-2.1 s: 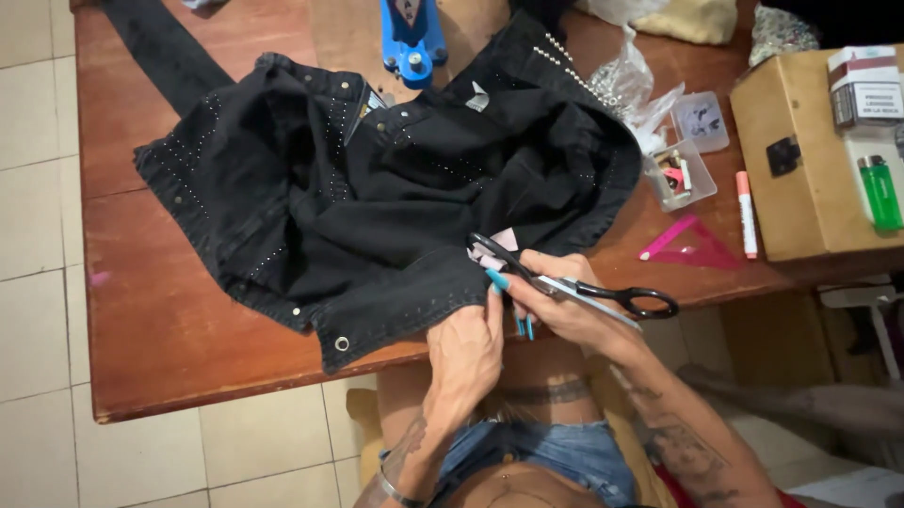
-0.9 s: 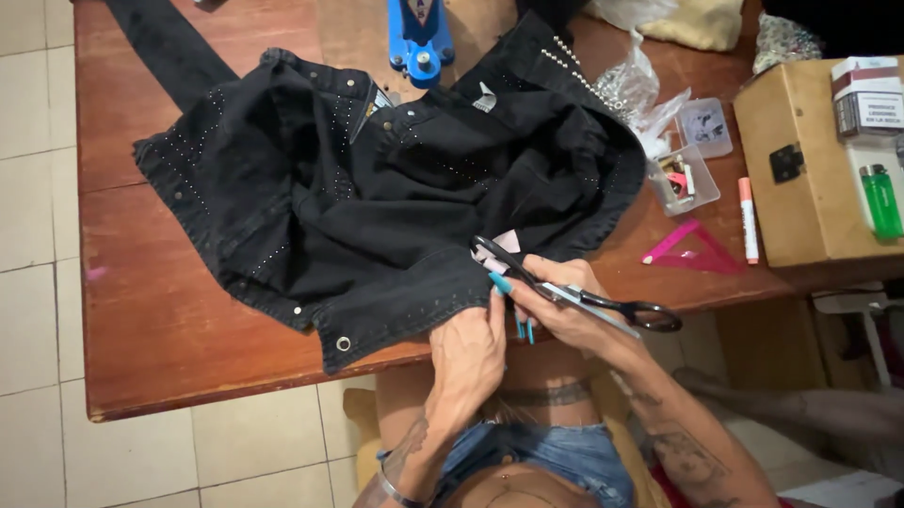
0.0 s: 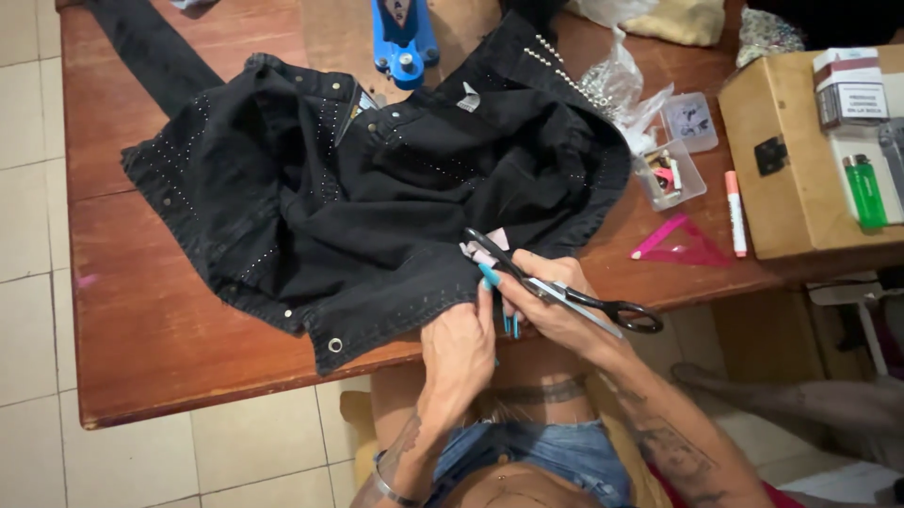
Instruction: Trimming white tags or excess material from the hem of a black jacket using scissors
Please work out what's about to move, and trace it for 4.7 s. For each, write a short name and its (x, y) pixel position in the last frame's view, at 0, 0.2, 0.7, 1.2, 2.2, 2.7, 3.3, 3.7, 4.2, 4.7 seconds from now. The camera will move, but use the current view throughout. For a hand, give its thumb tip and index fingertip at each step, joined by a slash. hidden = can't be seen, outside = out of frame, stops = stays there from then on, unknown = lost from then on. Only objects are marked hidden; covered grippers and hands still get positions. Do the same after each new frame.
black-handled scissors: (554, 289) (556, 289) (557, 288) (556, 292) (554, 289) (599, 268) (570, 277) (555, 284) (550, 288) (548, 291)
left hand: (488, 279)/(482, 327) (488, 282)/(483, 329) (485, 278)/(481, 325) (485, 281)/(482, 330) (484, 280)/(479, 325) (490, 279)/(487, 337) (471, 291)/(477, 345) (456, 282)/(460, 339) (472, 274)/(461, 315) (475, 289)/(474, 334)
right hand: (495, 279)/(510, 309) (494, 279)/(511, 308) (496, 279)/(508, 309) (494, 275)/(505, 305) (492, 278)/(506, 307) (536, 249)/(546, 279) (506, 265)/(518, 296) (496, 275)/(511, 303) (490, 280)/(504, 306) (490, 283)/(506, 308)

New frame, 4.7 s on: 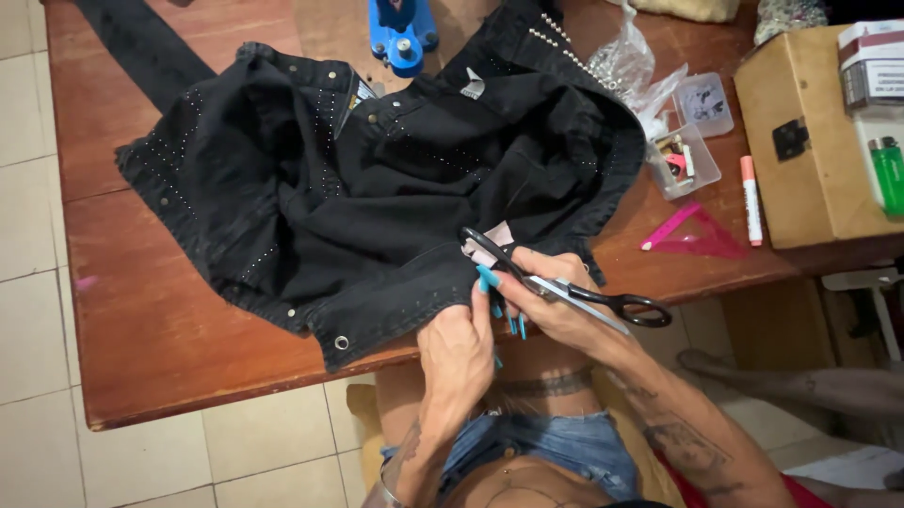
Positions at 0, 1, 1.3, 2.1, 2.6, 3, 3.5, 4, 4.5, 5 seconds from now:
black-handled scissors: (557, 288) (552, 288) (552, 289) (551, 293) (551, 294) (551, 295) (549, 287) (588, 273) (649, 382) (654, 394)
left hand: (481, 285)/(481, 330) (476, 287)/(481, 336) (476, 285)/(481, 332) (474, 283)/(480, 334) (474, 284)/(479, 333) (471, 281)/(477, 331) (473, 285)/(478, 333) (466, 270)/(472, 320) (540, 382)/(537, 392) (572, 379)/(565, 406)
right hand: (497, 280)/(514, 305) (488, 284)/(511, 311) (491, 283)/(511, 313) (490, 279)/(506, 309) (486, 285)/(502, 310) (486, 289)/(504, 316) (489, 281)/(504, 309) (514, 256)/(523, 293) (610, 356)/(588, 365) (613, 372)/(597, 358)

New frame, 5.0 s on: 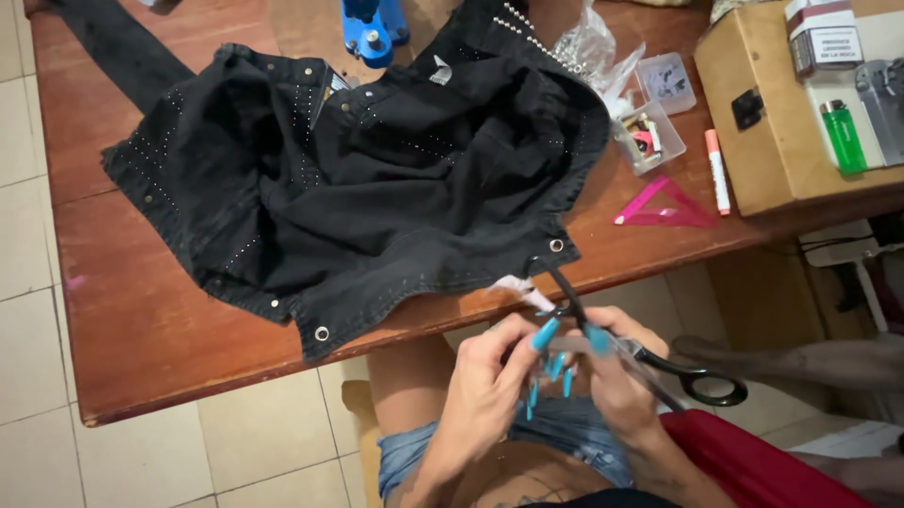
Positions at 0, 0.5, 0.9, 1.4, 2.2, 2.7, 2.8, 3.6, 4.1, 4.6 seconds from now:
black-handled scissors: (624, 349) (552, 228) (528, 226) (523, 226) (513, 236) (496, 231) (498, 234) (505, 248) (519, 226) (542, 224)
left hand: (543, 334)/(538, 361) (461, 279)/(448, 323) (445, 252)/(440, 303) (441, 247)/(442, 299) (448, 265)/(441, 313) (445, 263)/(444, 305) (443, 263)/(445, 304) (442, 264)/(450, 298) (444, 260)/(449, 305) (458, 258)/(437, 262)
right hand: (584, 330)/(571, 320) (498, 229)/(514, 235) (483, 235)/(495, 241) (481, 241)/(493, 247) (476, 248)/(500, 261) (471, 253)/(493, 268) (474, 255)/(495, 270) (475, 264)/(492, 281) (477, 261)/(495, 281) (490, 247)/(502, 256)

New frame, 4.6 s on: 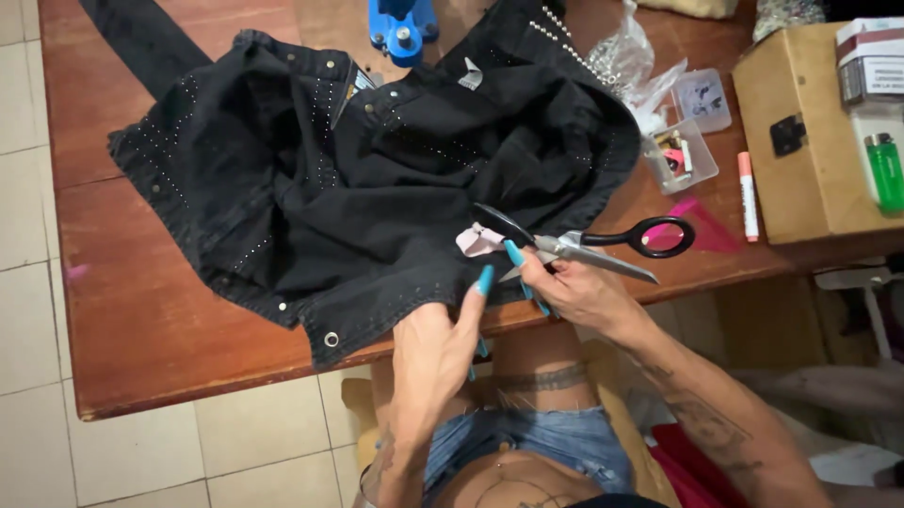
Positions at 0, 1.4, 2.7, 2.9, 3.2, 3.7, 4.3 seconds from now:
black-handled scissors: (568, 244) (543, 274) (543, 276) (541, 269) stops
left hand: (479, 276)/(456, 277) (487, 272)/(483, 309) (492, 285)/(484, 322) stops
right hand: (512, 265)/(523, 273) (502, 272)/(525, 291) (500, 290)/(518, 302) (508, 293)/(526, 304) (508, 295)/(523, 302) (502, 293)/(515, 298) (501, 296)/(511, 297)

